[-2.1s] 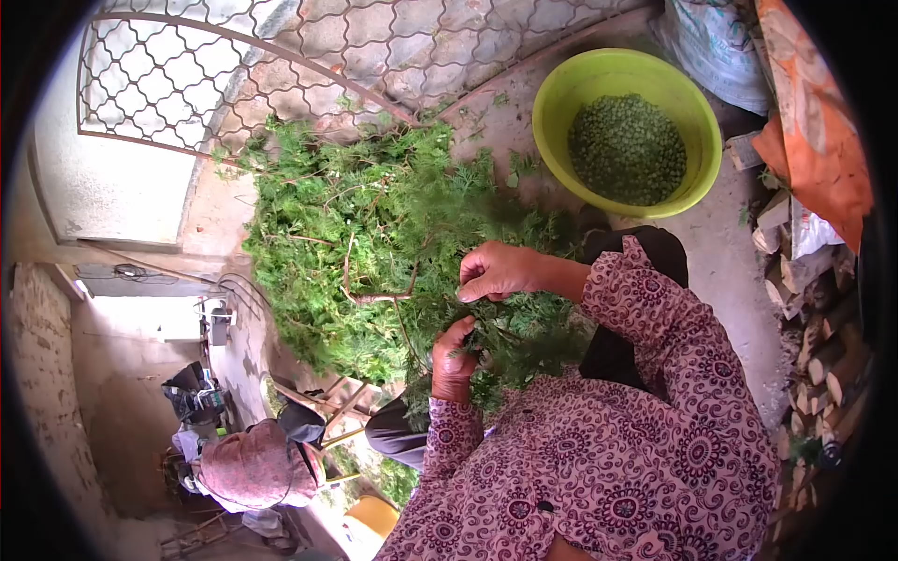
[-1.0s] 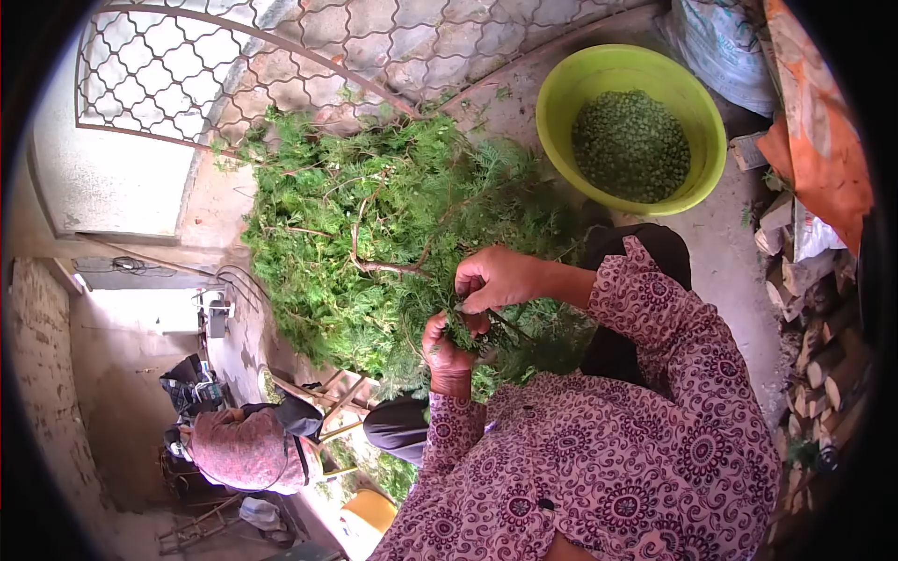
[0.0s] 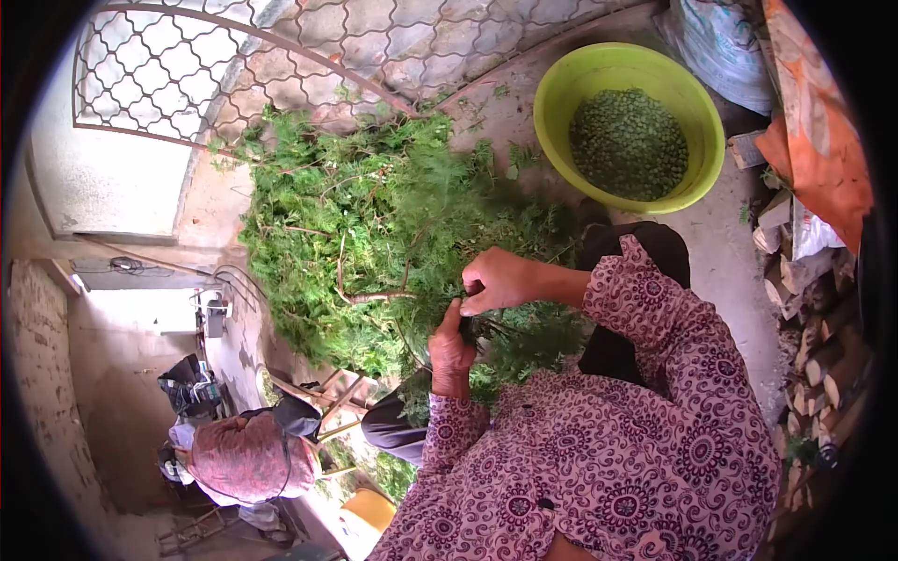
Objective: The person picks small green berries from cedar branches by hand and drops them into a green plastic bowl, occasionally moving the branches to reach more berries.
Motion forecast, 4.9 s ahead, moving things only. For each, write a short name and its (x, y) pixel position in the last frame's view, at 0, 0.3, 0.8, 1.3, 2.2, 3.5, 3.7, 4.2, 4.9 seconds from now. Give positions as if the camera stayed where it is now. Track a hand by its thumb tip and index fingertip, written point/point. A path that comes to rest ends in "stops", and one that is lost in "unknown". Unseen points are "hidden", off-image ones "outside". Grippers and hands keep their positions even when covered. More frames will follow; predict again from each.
cedar branch with berries: (452, 280) (445, 284) (419, 280) (379, 289) (384, 216) (381, 254) (355, 249) (340, 256) (339, 246)
left hand: (455, 301)/(464, 297) (459, 307)/(467, 304) (377, 322)/(392, 330) (334, 308)/(348, 305) (335, 227)/(345, 213) (373, 277)/(384, 260) (345, 268)/(352, 249) (332, 273)/(336, 255) (334, 267)/(343, 256)
right hand: (472, 306)/(477, 294) (470, 309)/(477, 301) (533, 122)/(528, 103) (528, 141)/(531, 136) (469, 268)/(474, 263) (397, 208)/(405, 214) (392, 210)/(399, 213) (382, 237)/(383, 224) (410, 238)/(411, 229)

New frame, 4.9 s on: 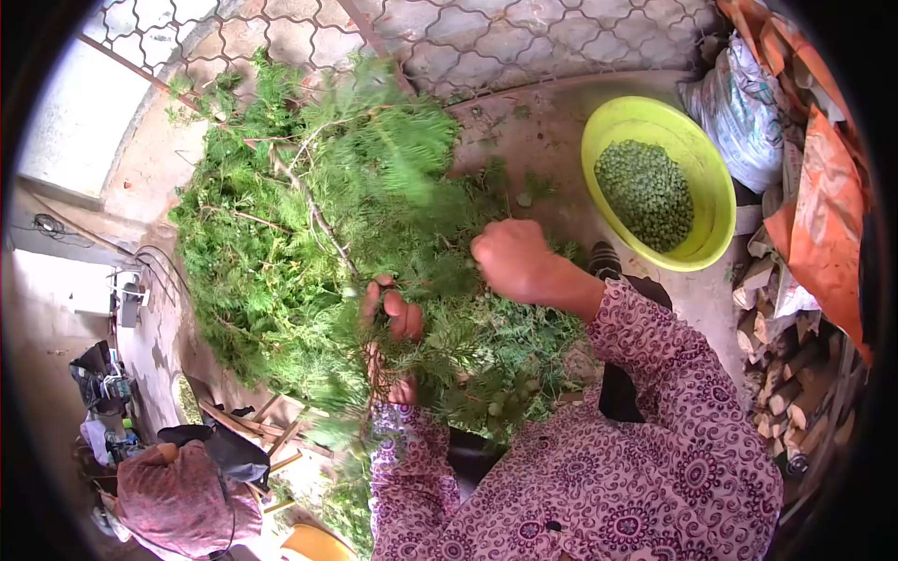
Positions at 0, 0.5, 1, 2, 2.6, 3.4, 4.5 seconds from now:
cedar branch with berries: (382, 259) (363, 276) (362, 280) (364, 279) (395, 270) (360, 289) (398, 272)
left hand: (365, 291)/(389, 277) (336, 298)/(350, 285) (331, 299)/(347, 285) (338, 297)/(353, 284) (370, 317)/(399, 293) (334, 309)/(347, 300) (385, 292)/(399, 288)
right hand: (484, 266)/(483, 253) (471, 267)/(456, 263) (462, 298)/(445, 295) (467, 292)/(455, 291) (475, 276)/(480, 273) (435, 313)/(424, 310) (622, 140)/(633, 110)

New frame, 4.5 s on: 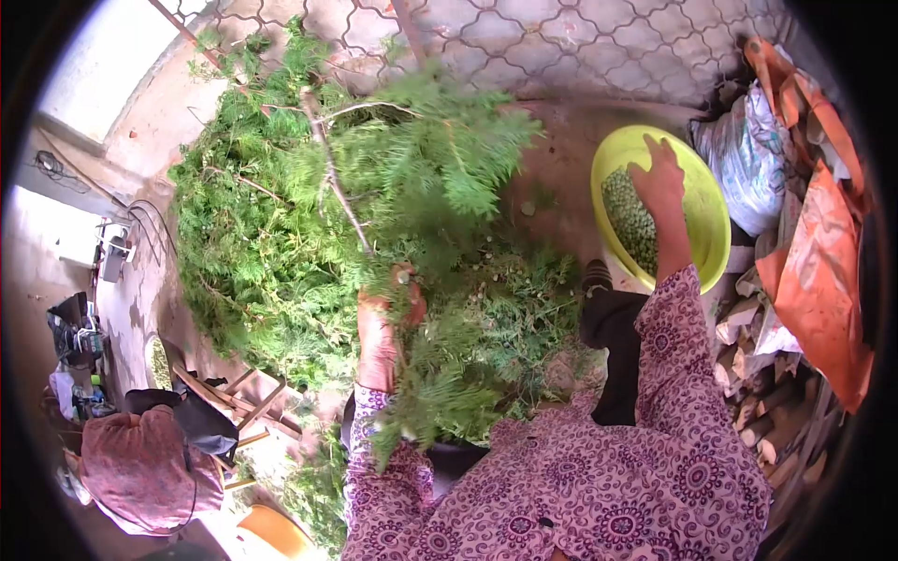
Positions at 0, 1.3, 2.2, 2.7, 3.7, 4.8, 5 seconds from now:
cedar branch with berries: (414, 252) (426, 256) (413, 277) (410, 276) (394, 284) (386, 281) (384, 276)
left hand: (399, 270)/(411, 269) (413, 264)/(421, 279) (381, 267)/(385, 279) (378, 269)/(382, 276) (361, 278)/(375, 291) (339, 288)/(349, 278) (346, 309)/(356, 296)
right hand: (639, 163)/(652, 138) (556, 193)/(556, 193) (507, 312)/(481, 290) (495, 300)/(486, 285) (503, 275)/(494, 274) (630, 172)/(640, 147) (570, 200)/(575, 175)

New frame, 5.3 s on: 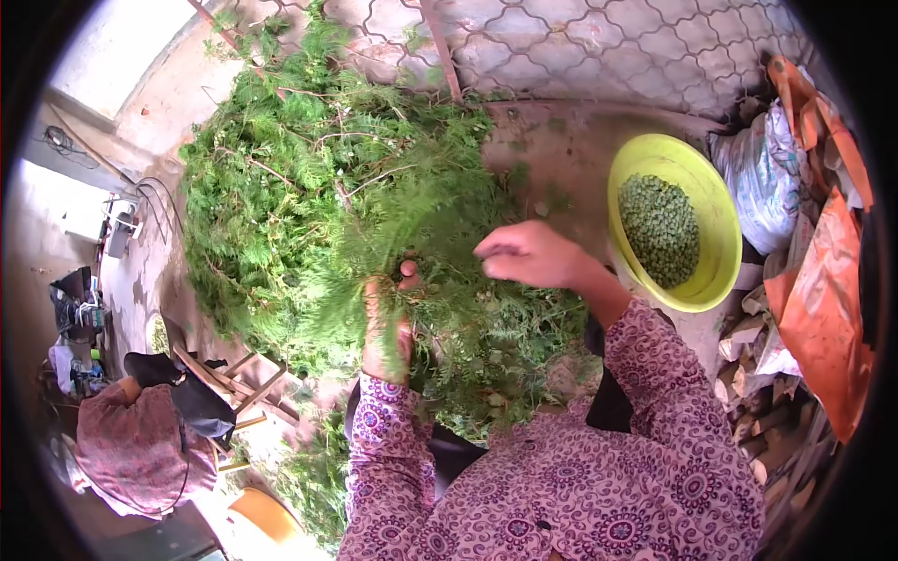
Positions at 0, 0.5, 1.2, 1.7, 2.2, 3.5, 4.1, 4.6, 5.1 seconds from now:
cedar branch with berries: (414, 273) (438, 271) (457, 277) (460, 283) (450, 283) (457, 303) (455, 294) (466, 297) (465, 296)
left hand: (381, 273)/(396, 256) (411, 265)/(425, 255) (454, 298)/(457, 275) (463, 282)/(453, 263) (441, 273)/(439, 266) (399, 286)/(410, 270) (407, 269)/(411, 251) (491, 306)/(480, 278) (498, 305)/(491, 281)
right hand: (490, 268)/(484, 250) (484, 294)/(482, 290) (482, 263)/(478, 270) (483, 255)/(480, 269) (494, 282)/(488, 285) (667, 171)/(678, 152) (521, 305)/(498, 285) (500, 284)/(495, 277) (502, 280)/(496, 276)

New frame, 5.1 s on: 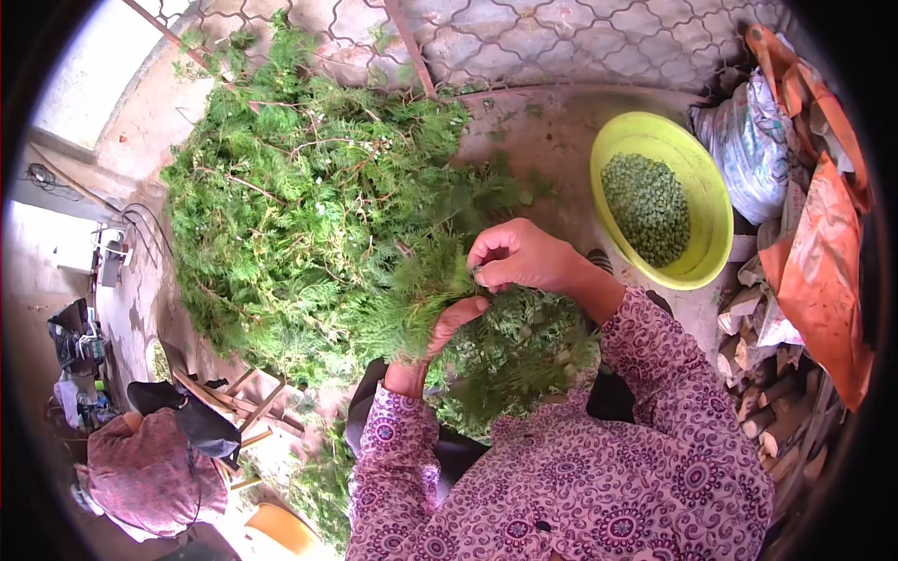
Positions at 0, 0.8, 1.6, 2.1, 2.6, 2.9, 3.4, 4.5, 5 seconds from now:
cedar branch with berries: (446, 297) (445, 297) (389, 319) (350, 329) (428, 297) (471, 300) (523, 331) (514, 333) (525, 347)
left hand: (481, 304)/(472, 279) (424, 282)/(433, 273) (331, 300)/(337, 284) (249, 322)/(280, 288) (353, 304)/(359, 300) (401, 322)/(400, 313) (462, 330)/(468, 304) (538, 378)/(507, 356) (515, 349)/(501, 336)
right hand: (481, 279)/(475, 275) (651, 132)/(651, 119) (569, 257)/(570, 245) (613, 266)/(614, 252) (604, 288)/(596, 270) (571, 309)/(556, 278) (561, 380)/(522, 325) (517, 326)/(492, 316) (526, 357)/(509, 338)

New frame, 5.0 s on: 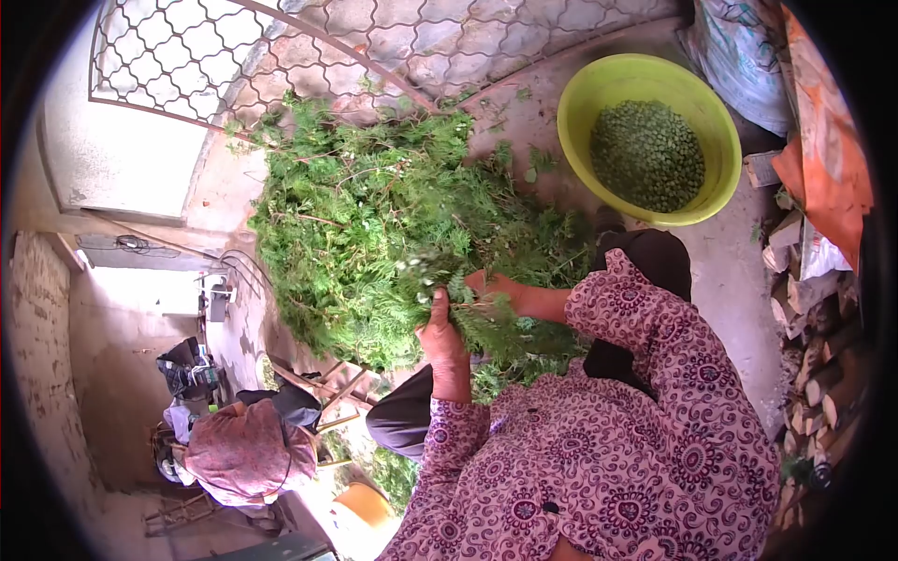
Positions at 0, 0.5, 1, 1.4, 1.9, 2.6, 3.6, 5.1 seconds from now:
cedar branch with berries: (460, 295) (448, 302) (458, 293) (447, 291) (479, 318) (493, 315) stops
left hand: (436, 293)/(439, 288) (406, 299)/(421, 294) (423, 289)/(436, 286) (403, 290)/(416, 293) (436, 312)/(453, 315) (473, 308)/(473, 297) (454, 317)/(466, 314) (473, 298)/(467, 287)
right hand: (461, 302)/(452, 290) (472, 317)/(467, 307) (464, 333)/(478, 342) (481, 351)/(479, 359) (482, 257)/(484, 261) (482, 295)/(480, 281) (486, 237)/(491, 237) (481, 287)/(480, 279)

